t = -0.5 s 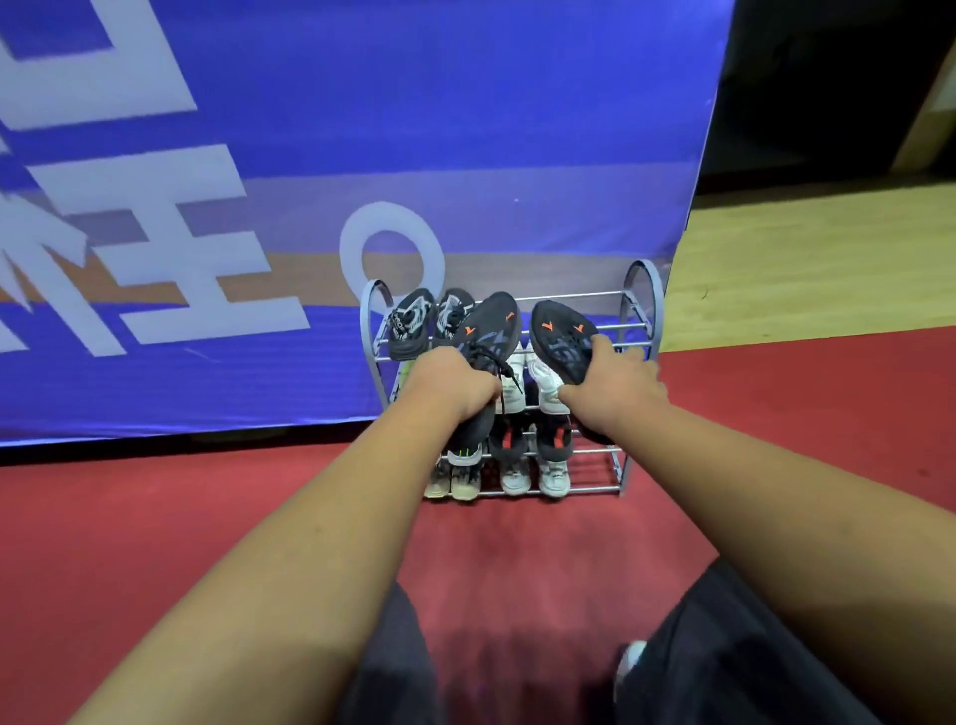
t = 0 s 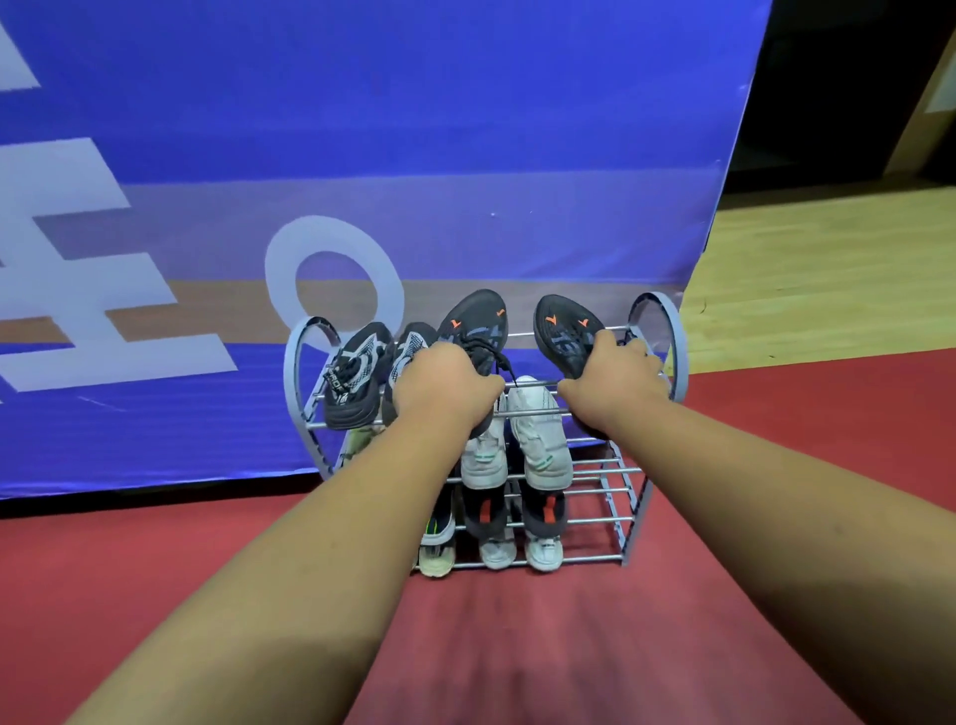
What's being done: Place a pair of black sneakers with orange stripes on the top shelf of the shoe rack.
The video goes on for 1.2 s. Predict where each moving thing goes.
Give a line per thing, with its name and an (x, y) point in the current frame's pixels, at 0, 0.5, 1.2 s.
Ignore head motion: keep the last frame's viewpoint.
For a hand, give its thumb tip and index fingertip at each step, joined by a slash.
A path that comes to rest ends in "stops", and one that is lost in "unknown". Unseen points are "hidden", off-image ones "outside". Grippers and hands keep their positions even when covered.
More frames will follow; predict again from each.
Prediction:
black sneaker with orange stripes: (575, 348) (555, 354) (547, 357)
left hand: (492, 382)/(463, 388) (506, 380)/(480, 382) (514, 386)/(465, 373)
right hand: (563, 384)/(602, 352) (537, 377)/(576, 357) (528, 373)/(566, 355)

